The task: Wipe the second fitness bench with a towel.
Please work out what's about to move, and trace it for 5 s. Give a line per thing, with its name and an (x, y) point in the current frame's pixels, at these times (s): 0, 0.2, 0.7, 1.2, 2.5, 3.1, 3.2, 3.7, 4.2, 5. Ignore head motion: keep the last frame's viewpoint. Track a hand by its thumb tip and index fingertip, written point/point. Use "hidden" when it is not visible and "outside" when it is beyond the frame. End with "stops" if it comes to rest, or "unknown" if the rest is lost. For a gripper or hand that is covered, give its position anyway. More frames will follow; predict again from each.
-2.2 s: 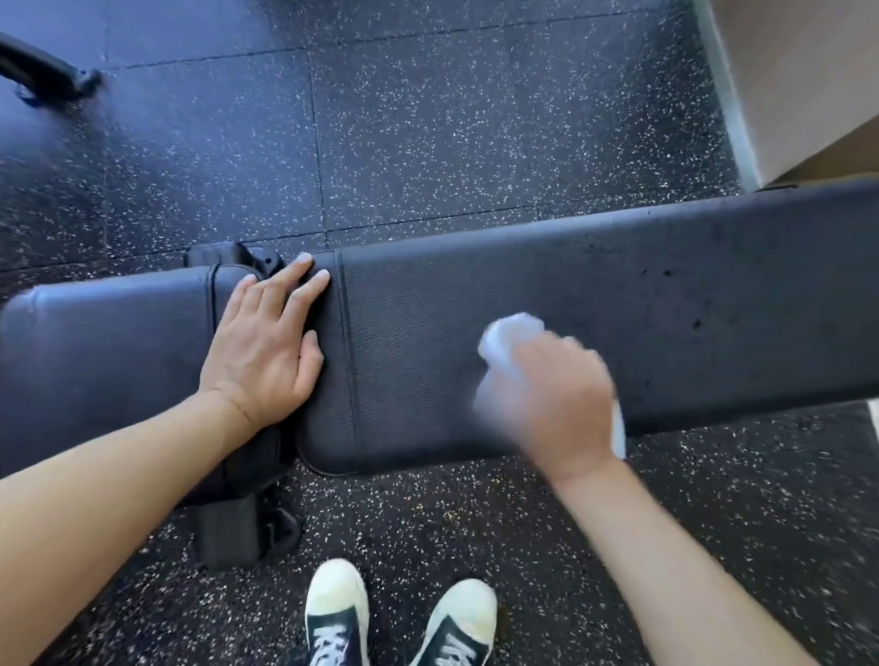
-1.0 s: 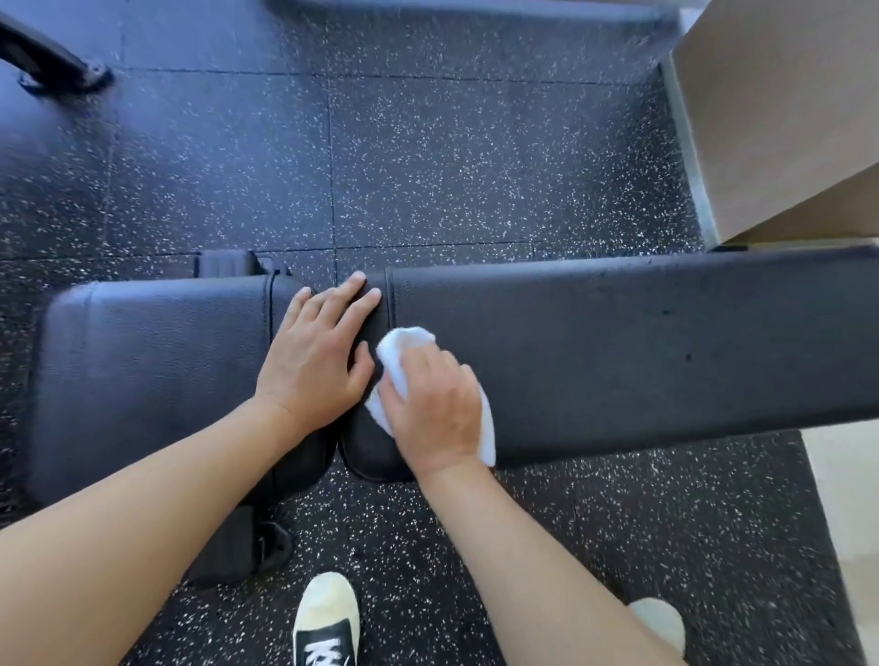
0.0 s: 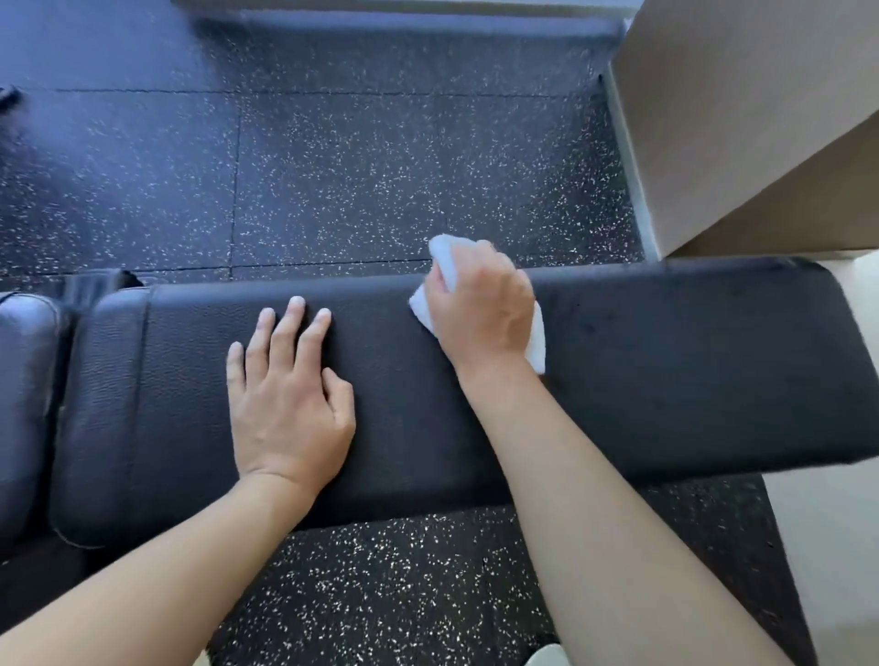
white towel: (470, 302) (377, 331) (503, 308) (440, 421) (422, 344) (579, 360) (521, 347) (553, 437) (455, 408) (618, 387)
left hand: (327, 374)/(317, 315) (321, 368)/(306, 320) (322, 376)/(304, 319) (321, 376)/(304, 319) (318, 376)/(304, 318) (322, 373)/(306, 316) (321, 374)/(304, 317) (322, 373)/(307, 318) (329, 390)/(337, 325) (547, 319)/(540, 272)
right hand: (456, 269)/(461, 279) (337, 322)/(354, 319) (484, 281)/(488, 286) (423, 401)/(439, 416) (395, 323)/(406, 328) (566, 333)/(562, 332) (503, 329)/(503, 323) (568, 423)/(556, 423) (442, 386)/(451, 388) (598, 379)/(620, 381)

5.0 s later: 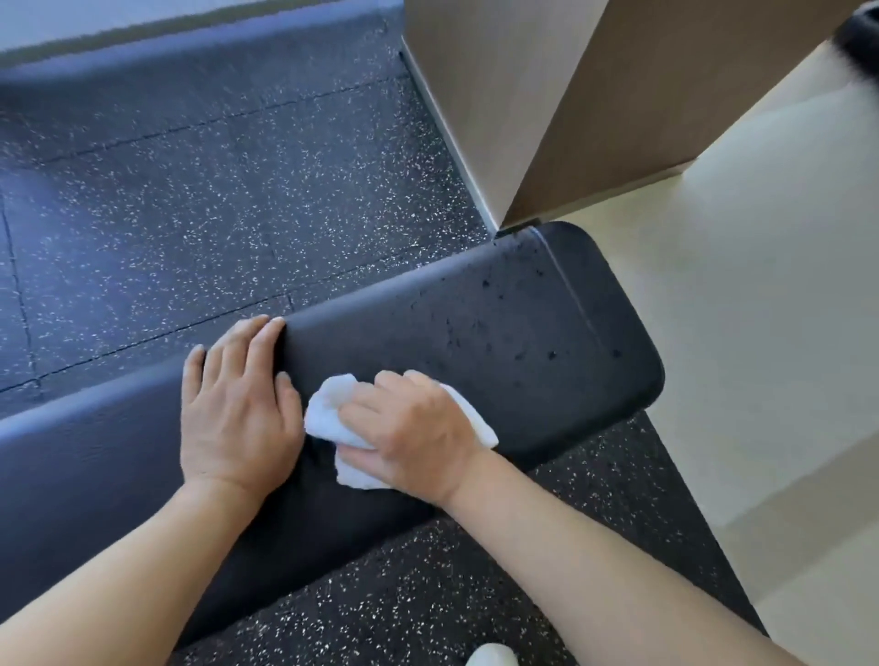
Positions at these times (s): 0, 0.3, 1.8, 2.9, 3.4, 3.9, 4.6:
white towel: (374, 428) (501, 249) (546, 324) (377, 426) (548, 380) (625, 345) (637, 357)
left hand: (280, 380)/(270, 327) (284, 380)/(273, 326) (280, 383)/(271, 325) (279, 380)/(272, 326) (424, 385)/(445, 336) (489, 341)/(502, 293) (484, 344)/(498, 292)
right hand: (353, 426)/(371, 423) (490, 231)/(496, 234) (533, 304)/(540, 318) (364, 415)/(375, 415) (540, 365)/(542, 375) (627, 324)/(625, 341) (634, 329)/(634, 355)

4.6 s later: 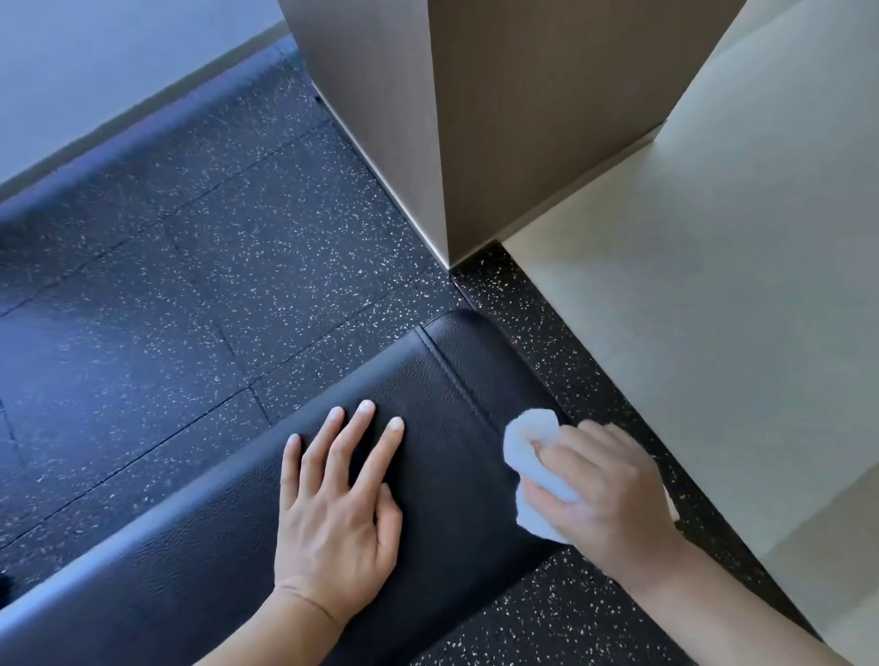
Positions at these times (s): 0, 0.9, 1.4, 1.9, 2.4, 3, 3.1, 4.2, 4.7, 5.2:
white towel: (556, 477) (449, 379) (373, 364) (238, 471) (146, 516) (229, 467) (177, 512) outside outside outside
left hand: (378, 489)/(388, 419) (383, 487)/(392, 422) (284, 553)/(313, 485) (138, 606)/(146, 528) (105, 634)/(114, 552) outside/(66, 589) outside/(28, 615) outside outside outside
right hand: (546, 444)/(556, 469) (430, 355)/(450, 376) (344, 347)/(368, 362) (207, 454)/(231, 452) (126, 495)/(140, 511) (215, 452)/(219, 466) (167, 489)/(165, 509) outside outside outside

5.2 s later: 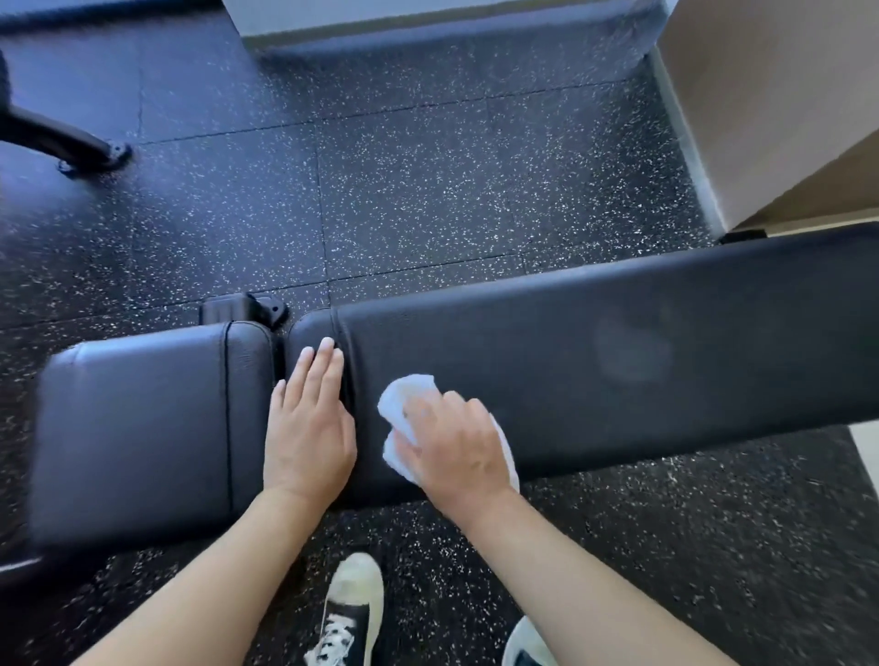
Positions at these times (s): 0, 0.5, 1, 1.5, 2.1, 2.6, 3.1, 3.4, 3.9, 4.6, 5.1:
white towel: (429, 431) (575, 412) (380, 529) (445, 502) (425, 504) (465, 494) (540, 492) (687, 462) (736, 456) (804, 431) (807, 434)
left hand: (334, 407)/(333, 357) (349, 413)/(354, 359) (341, 413)/(361, 362) (351, 408)/(378, 364) (358, 409)/(375, 361) (481, 415)/(510, 378) (559, 412)/(585, 372) (655, 399)/(687, 365) (755, 381)/(795, 354) (746, 378)/(789, 348) (744, 378)/(776, 346)
right hand: (416, 424)/(426, 418) (578, 399)/(590, 403) (402, 514)/(403, 521) (482, 502)/(475, 508) (460, 491)/(460, 496) (505, 484)/(511, 481) (572, 475)/(571, 479) (730, 459)/(719, 461) (786, 462)/(759, 460) (859, 435)/(840, 431) (838, 426)/(834, 433)

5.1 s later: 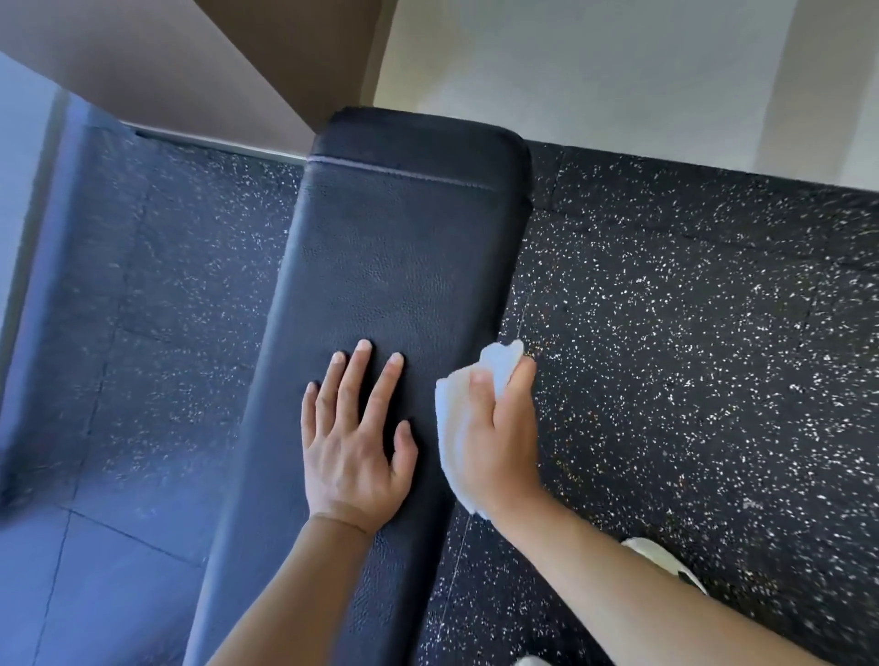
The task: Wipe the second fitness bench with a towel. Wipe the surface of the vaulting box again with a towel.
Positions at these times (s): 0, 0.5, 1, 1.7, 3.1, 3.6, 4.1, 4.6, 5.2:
white towel: (470, 415) (488, 351) (520, 218) (355, 156) (385, 98) (347, 113) (477, 110) (465, 117) (659, 53)
left hand: (398, 419)/(384, 357) (400, 424)/(389, 358) (401, 426)/(393, 361) (359, 243)/(327, 207) (391, 167)/(360, 147) (394, 173)/(361, 149) (393, 169)/(358, 141) (394, 164)/(360, 137) (359, 117)/(327, 96)
right hand: (481, 365)/(483, 380) (508, 302)/(506, 312) (537, 165)/(537, 175) (369, 184)/(350, 161) (355, 96)/(386, 81) (316, 102)/(345, 96) (447, 112)/(457, 93) (446, 103)/(472, 89) outside

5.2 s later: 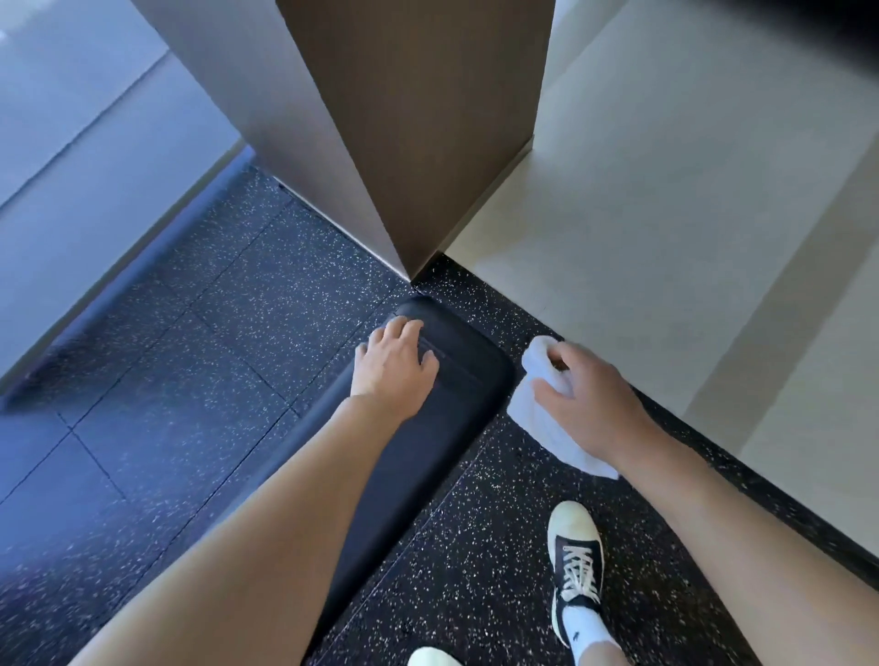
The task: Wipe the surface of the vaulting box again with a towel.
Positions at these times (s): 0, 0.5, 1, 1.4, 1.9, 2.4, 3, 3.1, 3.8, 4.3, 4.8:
white towel: (552, 412) outside hidden hidden hidden hidden hidden hidden hidden hidden hidden
left hand: (428, 349)/(418, 321) outside unknown
right hand: (539, 380)/(542, 370) outside/(52, 633) unknown

